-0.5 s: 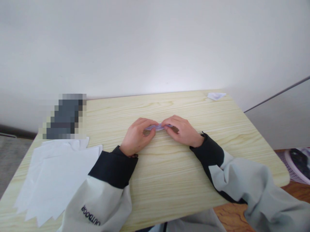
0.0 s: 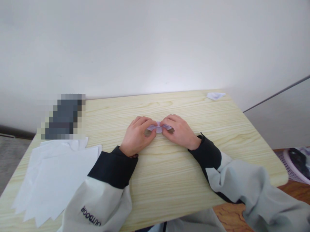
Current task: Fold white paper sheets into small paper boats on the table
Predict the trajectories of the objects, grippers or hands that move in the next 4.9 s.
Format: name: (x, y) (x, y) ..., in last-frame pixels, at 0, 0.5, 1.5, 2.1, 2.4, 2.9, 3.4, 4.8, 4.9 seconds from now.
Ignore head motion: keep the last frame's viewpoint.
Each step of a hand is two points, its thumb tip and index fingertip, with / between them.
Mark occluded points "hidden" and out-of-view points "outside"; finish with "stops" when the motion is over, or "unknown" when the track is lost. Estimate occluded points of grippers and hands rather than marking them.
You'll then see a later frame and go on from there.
small white paper boat: (159, 128) (159, 127) (160, 129) (159, 128) (159, 127) (158, 123) stops
left hand: (154, 130)/(158, 126) (157, 130)/(158, 125) (158, 132)/(158, 126) (157, 131)/(157, 126) (156, 130)/(157, 124) (152, 125)/(151, 121) (149, 122)/(149, 120) (153, 126)/(150, 120) (153, 127)/(150, 120)
right hand: (164, 128)/(160, 128) (161, 130)/(160, 126) (161, 131)/(159, 126) (161, 131)/(158, 127) (161, 129)/(158, 126) (164, 127)/(164, 118) (167, 122)/(165, 119) stops

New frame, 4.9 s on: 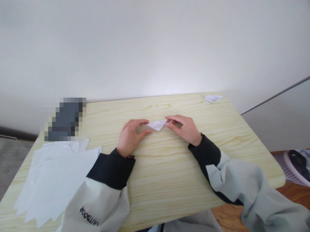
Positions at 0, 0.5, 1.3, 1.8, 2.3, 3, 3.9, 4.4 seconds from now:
small white paper boat: (157, 125) (158, 125) (215, 107) (216, 107) (219, 109) stops
white paper sheet: (63, 185) (63, 185) (63, 185) (63, 185) (63, 185) (63, 185) (74, 176) (66, 173)
left hand: (152, 130)/(149, 123) (150, 127)/(149, 126) (159, 130)/(159, 121) (159, 129)/(159, 121) (155, 138)/(152, 125) (106, 155)/(100, 149) (111, 163)/(99, 149) (94, 157)/(92, 151)
right hand: (165, 125)/(164, 120) (166, 122)/(166, 124) (225, 106)/(223, 108) (223, 104)/(227, 101) (167, 123)/(164, 119) (156, 130)/(152, 127) stops

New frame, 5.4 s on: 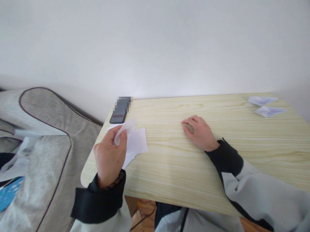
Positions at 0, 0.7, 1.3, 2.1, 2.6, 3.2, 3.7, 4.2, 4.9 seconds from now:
white paper sheet: (124, 133) (182, 124) (192, 118) (197, 117) (193, 119) (191, 119) stops
left hand: (124, 132)/(122, 127) (168, 111)/(168, 109) (185, 118)/(184, 115) (185, 120)/(181, 113) (185, 117)/(182, 117) (183, 115)/(180, 117) stops
right hand: (185, 127)/(182, 124) (189, 124)/(183, 120) (194, 121)/(190, 119) unknown

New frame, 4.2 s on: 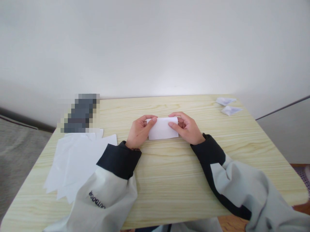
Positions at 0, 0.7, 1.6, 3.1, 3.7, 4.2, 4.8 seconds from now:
white paper sheet: (163, 128) (163, 128) (165, 131) (159, 136) (160, 130) (160, 130) (162, 133)
left hand: (159, 118)/(157, 119) (159, 118)/(157, 119) (164, 122)/(162, 123) (158, 123)/(156, 124) (157, 121)/(156, 121) (155, 119)/(156, 120) (158, 121)/(159, 123)
right hand: (170, 125)/(169, 118) (169, 125)/(169, 118) (167, 125)/(167, 123) (172, 131)/(174, 132) (168, 126)/(170, 129) (170, 122)/(174, 132) (169, 123)/(170, 128)

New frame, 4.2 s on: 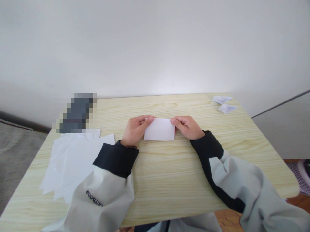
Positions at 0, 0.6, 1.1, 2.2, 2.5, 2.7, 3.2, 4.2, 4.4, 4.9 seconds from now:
left hand: (155, 118)/(156, 119) (158, 120)/(158, 122) (156, 117)/(156, 120) (161, 129)/(161, 124) (159, 128)/(160, 120) (158, 127)/(159, 119) (155, 125)/(157, 119) stops
right hand: (170, 120)/(173, 130) (169, 122)/(170, 127) (169, 120)/(169, 123) (167, 120)/(170, 118) (168, 122)/(165, 120) (169, 124)/(164, 122) (169, 125)/(161, 124) (171, 127)/(162, 127) stops

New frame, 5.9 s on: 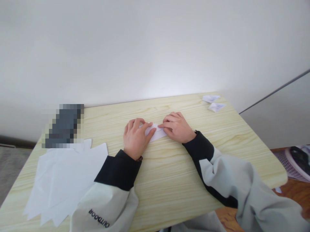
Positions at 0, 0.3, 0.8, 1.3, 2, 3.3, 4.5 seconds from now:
white paper sheet: (156, 132) (156, 132) (156, 131) (158, 140) (156, 142) (160, 142) (159, 145)
left hand: (154, 128)/(152, 124) (154, 129)/(152, 124) (154, 129)/(152, 121) (156, 130)/(155, 132) (157, 131)/(154, 136) (155, 131)/(154, 139) (156, 133)/(155, 138)
right hand: (163, 127)/(158, 129) (166, 126)/(166, 131) (168, 125)/(165, 128) (161, 131)/(160, 133) (165, 131)/(167, 134) (163, 128)/(166, 132) (171, 132)/(168, 135)

